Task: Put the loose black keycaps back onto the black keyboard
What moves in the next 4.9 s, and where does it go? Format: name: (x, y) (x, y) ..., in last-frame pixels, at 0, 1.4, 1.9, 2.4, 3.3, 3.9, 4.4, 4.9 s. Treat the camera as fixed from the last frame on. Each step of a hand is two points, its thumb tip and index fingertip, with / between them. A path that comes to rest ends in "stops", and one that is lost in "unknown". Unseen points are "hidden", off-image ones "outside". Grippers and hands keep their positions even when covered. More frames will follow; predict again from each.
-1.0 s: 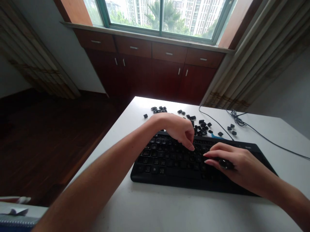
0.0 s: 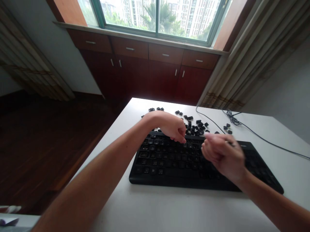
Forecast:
bunch of black keycaps: (230, 143) (199, 121) (171, 124) (174, 122) (174, 123) (174, 124) (174, 125) (177, 125)
right hand: (215, 133)/(231, 158) (184, 122)/(189, 124) (165, 129)/(171, 129) (168, 128)/(173, 128) (168, 131)/(173, 128) (170, 131)/(172, 128) (167, 130)/(171, 129) (170, 129)/(173, 130)

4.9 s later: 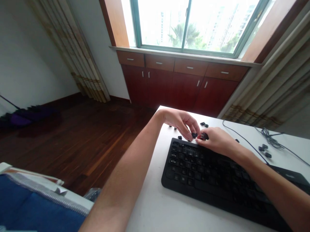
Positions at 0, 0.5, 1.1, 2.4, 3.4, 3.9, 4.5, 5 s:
bunch of black keycaps: (204, 136) (207, 136) (213, 135) (204, 154) (200, 169) (204, 167) stops
black keycap: (194, 135) (200, 139) (200, 140) (188, 153) (186, 160) (186, 159) (186, 157) (185, 156)
left hand: (191, 138)/(200, 136) (197, 141)/(205, 139) (199, 140)/(202, 139) (184, 154)/(183, 146) (162, 180)/(163, 175) (162, 180)/(163, 176) (162, 180)/(163, 175) (188, 188)/(187, 153)
right hand: (197, 139)/(199, 141) (201, 139)/(202, 140) (201, 137)/(203, 137) (194, 156)/(190, 151) (190, 165)/(189, 165) (193, 164)/(190, 161) (194, 163)/(187, 158) (195, 165)/(187, 159)

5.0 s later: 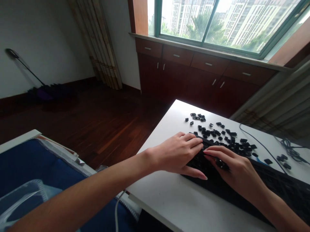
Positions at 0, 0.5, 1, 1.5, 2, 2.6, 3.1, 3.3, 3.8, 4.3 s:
bunch of black keycaps: (221, 164) (224, 162) (223, 166) (222, 164) (221, 166) (223, 153) (225, 140) (225, 141) (240, 130) (248, 126)
left hand: (208, 180)/(206, 147) (205, 177)/(206, 151) (204, 177)/(206, 151) (204, 176)/(206, 152) (204, 176)/(206, 152) (203, 177)/(202, 140) (203, 177)/(202, 140) (203, 177)/(203, 141) (203, 176)/(202, 141) (203, 134)/(204, 128)
right hand: (212, 160)/(205, 153) (212, 157)/(206, 152) (213, 162)/(205, 157) (211, 159)/(205, 154) (210, 159)/(204, 156) (221, 128)/(232, 153) (207, 130)/(215, 152) (206, 131)/(214, 153) (216, 120)/(228, 139) (233, 125)/(236, 128)

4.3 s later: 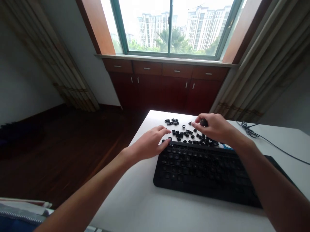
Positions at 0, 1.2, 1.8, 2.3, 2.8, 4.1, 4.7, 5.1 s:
bunch of black keycaps: (203, 122) (194, 131) (203, 123) (202, 123) (206, 123) (210, 169) (211, 173) (210, 171)
black keycap: hidden (178, 131) (189, 125) (191, 123) (191, 119) (191, 158) stops
left hand: (171, 140)/(173, 133) (178, 133)/(179, 132) (186, 126)/(190, 124) (190, 126)/(192, 121) (192, 121)/(195, 116) (190, 157)/(186, 152) stops
right hand: (192, 125)/(197, 127) (189, 133)/(187, 130) (191, 130)/(190, 123) (191, 126)/(190, 122) (194, 124)/(189, 118) (199, 165)/(195, 164) (200, 168)/(195, 165) (201, 166)/(192, 160)

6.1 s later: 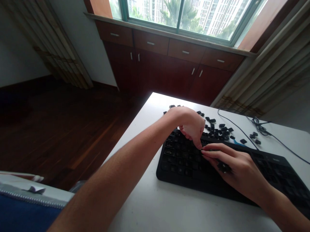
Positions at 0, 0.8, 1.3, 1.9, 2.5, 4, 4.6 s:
bunch of black keycaps: (224, 168) (236, 137) (228, 141) (241, 132) (277, 114) (221, 114) (235, 130)
left hand: (199, 150)/(194, 143) (196, 145)/(194, 141) (189, 115)/(188, 113) (188, 112)/(189, 107) (189, 114)/(189, 111) (204, 123)/(208, 126) (217, 119)/(213, 119)
right hand: (211, 160)/(202, 154) (211, 126)/(224, 150) (205, 130)/(215, 154) (217, 121)/(226, 145) (250, 100)/(260, 124) (213, 117)/(214, 115) (224, 131)/(223, 128)

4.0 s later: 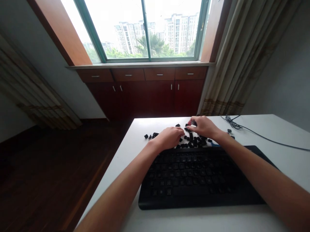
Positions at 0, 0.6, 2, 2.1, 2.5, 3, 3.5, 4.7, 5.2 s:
bunch of black keycaps: (194, 123) (203, 137) (221, 165) (222, 162) (219, 164) (219, 164) (236, 153) (211, 143) (211, 144)
black keycap: hidden (183, 133) (195, 163) (195, 163) (194, 161) (193, 162) (192, 162) (190, 156) (190, 157)
left hand: (181, 136)/(187, 137) (185, 132)/(186, 131) (196, 169)/(199, 160) (196, 169)/(198, 160) (196, 167)/(196, 160) (196, 166)/(196, 160) (196, 166)/(195, 159) (194, 163)/(192, 154) (194, 163)/(192, 154)
right hand: (188, 128)/(190, 126) (196, 140)/(194, 137) (210, 161)/(201, 155) (212, 159)/(204, 155) (208, 161)/(203, 160) (207, 161)/(203, 162) (212, 148)/(219, 159) (194, 139)/(205, 156) (194, 138)/(205, 154)

